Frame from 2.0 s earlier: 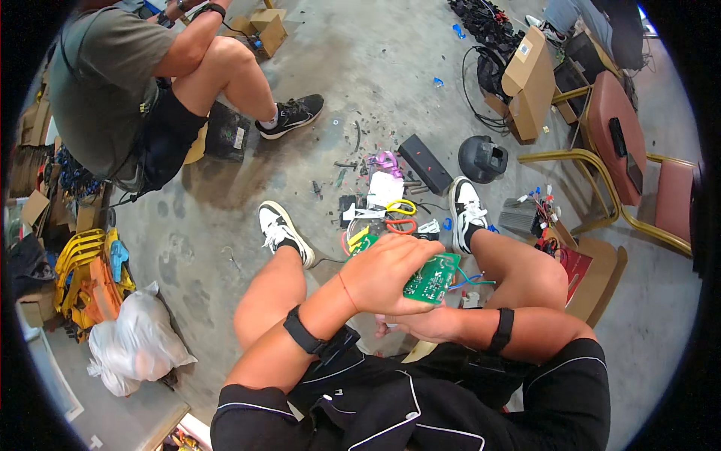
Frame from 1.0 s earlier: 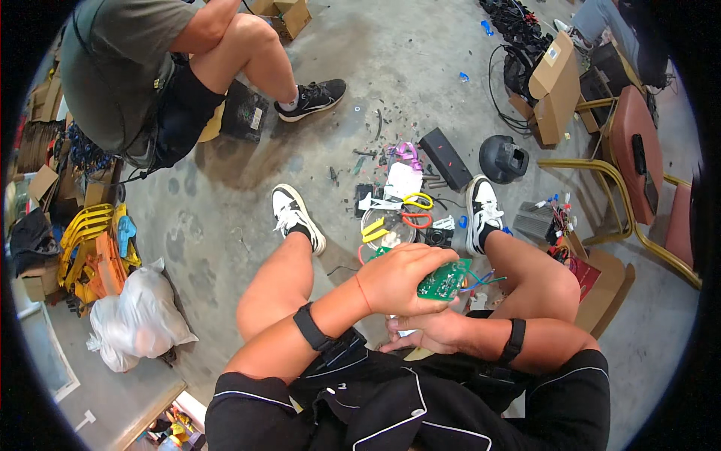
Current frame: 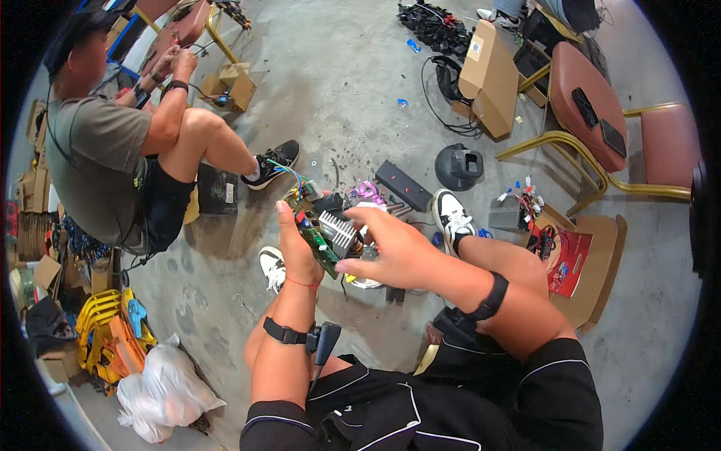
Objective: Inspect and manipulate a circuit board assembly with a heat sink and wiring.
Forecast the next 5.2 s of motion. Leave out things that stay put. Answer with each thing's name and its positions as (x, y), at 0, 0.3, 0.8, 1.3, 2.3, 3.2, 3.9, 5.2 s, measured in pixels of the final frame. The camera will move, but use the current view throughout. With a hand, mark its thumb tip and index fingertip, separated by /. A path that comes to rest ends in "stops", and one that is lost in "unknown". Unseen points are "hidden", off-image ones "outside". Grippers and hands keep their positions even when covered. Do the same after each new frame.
green circuit board with heat sink and wires: (324, 233) (330, 229) (335, 229) (345, 220) (336, 231) (338, 243) (342, 239) (350, 238)
left hand: (278, 202)/(316, 190) (275, 210)/(316, 187) (275, 226)/(308, 190) (300, 218)/(325, 192) (295, 202)/(339, 198) (303, 199)/(343, 207) (304, 197)/(337, 202) (378, 252)/(335, 210)
right hand: (344, 263)/(351, 216) (346, 253)/(357, 229) (352, 247)/(368, 233) (354, 244)/(374, 231) (356, 241)/(364, 217) (365, 263)/(350, 210) (369, 256)/(357, 202) (363, 280)/(345, 233)

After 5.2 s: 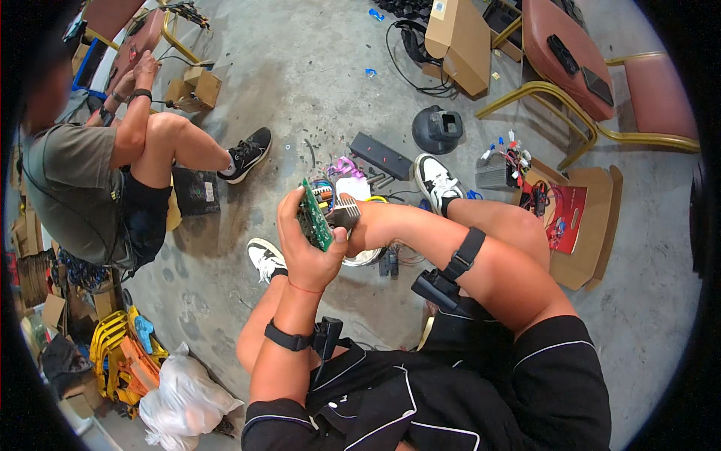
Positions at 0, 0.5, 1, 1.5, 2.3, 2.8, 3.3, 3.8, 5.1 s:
green circuit board with heat sink and wires: (323, 218) (335, 224) (321, 210) (326, 217) (309, 217) (319, 211) (317, 192) (285, 196) (264, 208)
left hand: (349, 228)/(300, 190) (361, 244)/(316, 191) (337, 224)/(286, 181) (346, 243)/(298, 189) (259, 187)/(286, 183) (279, 181)/(293, 184) (278, 177)/(298, 179) (233, 201)/(257, 181) (230, 203)/(253, 173)
right hand: (346, 259)/(323, 213) (349, 265)/(329, 214) (348, 257)/(334, 206) (347, 257)/(325, 229) (328, 197)/(337, 191) (324, 216)/(328, 178) (333, 231)/(340, 171) (333, 220)/(325, 173) (329, 227)/(330, 231)

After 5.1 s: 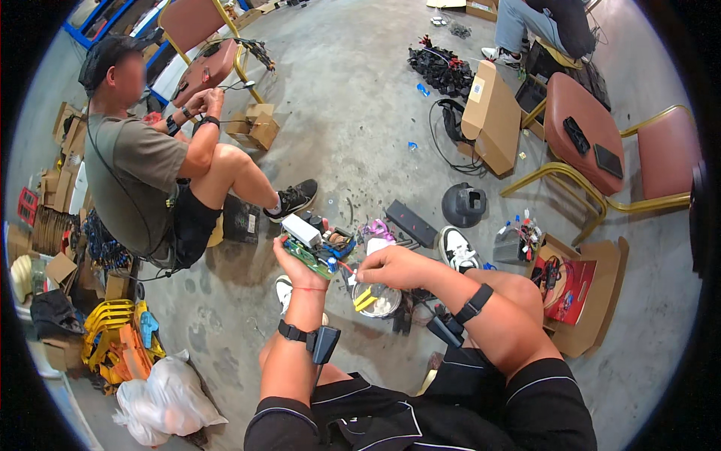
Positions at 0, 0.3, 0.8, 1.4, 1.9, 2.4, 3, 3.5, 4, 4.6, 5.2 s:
green circuit board with heat sink and wires: (309, 247) (313, 244) (322, 245) (332, 250) (333, 246) (305, 264) (311, 258) (320, 256) (323, 255) (390, 287) (386, 255)
left hand: (280, 236)/(304, 217) (279, 233)/(305, 215) (284, 238)/(305, 224) (295, 236)/(313, 226) (295, 233)/(314, 224) (275, 244)/(299, 240) (280, 234)/(300, 228) (290, 231)/(310, 227) (294, 234)/(318, 231) (324, 235)/(316, 230) (339, 249)/(336, 245)
right hand: (360, 272)/(360, 277) (355, 281)/(358, 278) (372, 271)/(374, 267) (368, 280)/(371, 277) (371, 282)/(371, 275) (346, 310)/(346, 300) (351, 301)/(353, 295) (359, 298)/(356, 291) (360, 292)/(366, 294) (413, 289)/(417, 302) (405, 253)/(408, 253)

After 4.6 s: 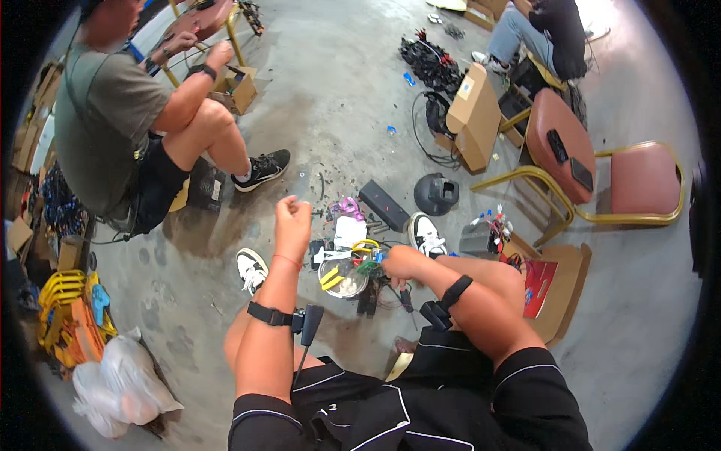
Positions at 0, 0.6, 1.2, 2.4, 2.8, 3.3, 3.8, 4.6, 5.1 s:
green circuit board with heat sink and wires: (367, 265) (359, 234) (350, 243) stops
left hand: (306, 204)/(295, 200) (323, 220)/(317, 217) (335, 228)/(328, 221) (379, 261)/(390, 247) (364, 292)/(359, 280) (357, 295)/(353, 284) (355, 300)/(339, 288) unknown
right hand: (388, 269)/(392, 283) (378, 233)/(380, 234) (345, 319)/(354, 318) (374, 257)/(357, 253) (385, 269)/(357, 273) (366, 294)/(368, 288) (369, 315)/(370, 307) (366, 317)/(362, 308) (375, 316)/(373, 306)

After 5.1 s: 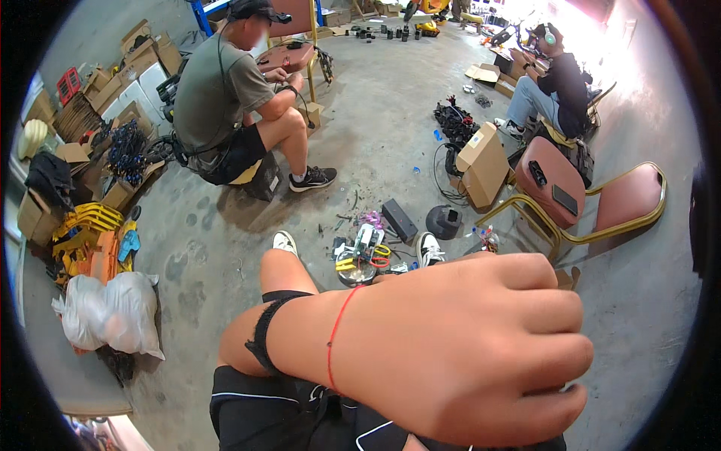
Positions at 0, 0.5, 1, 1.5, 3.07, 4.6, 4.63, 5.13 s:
left hand: (540, 398)/(565, 383) (501, 289)/(533, 270) (300, 367)/(304, 356) (147, 398)/(141, 387) (159, 331)/(148, 331) (252, 372)/(247, 374) (249, 370)/(243, 372) (199, 315)/(196, 299)
right hand: (373, 290)/(374, 286) (376, 289)/(377, 285) (376, 291)/(377, 285) (400, 293)/(405, 291) (421, 295)/(416, 290) (415, 292)/(417, 292) (413, 292)/(415, 292) (366, 258)/(366, 253)

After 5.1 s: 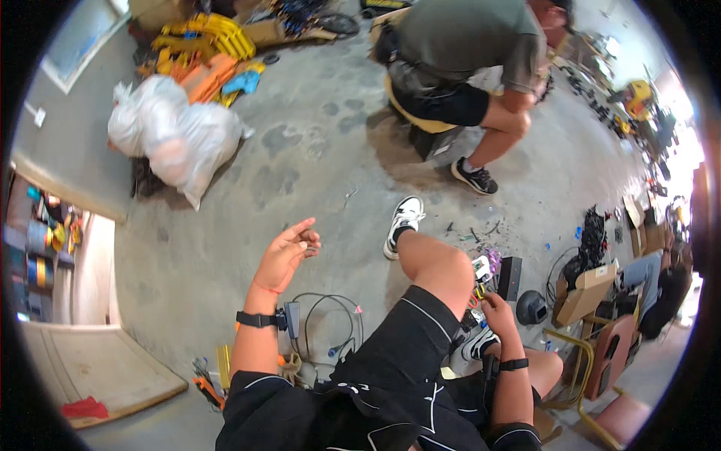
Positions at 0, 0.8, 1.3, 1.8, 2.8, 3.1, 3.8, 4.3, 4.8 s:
small black piece: hidden (485, 301) (506, 302) (528, 301) (524, 295) (523, 293) outside outside outside
right hand: (484, 304)/(485, 297) (485, 308)/(484, 300) (483, 311)/(484, 304) (525, 301)/(528, 291) (552, 304)/(562, 301) (536, 299)/(531, 298) (517, 320)/(522, 309) (513, 330)/(519, 317) (502, 338)/(507, 324)

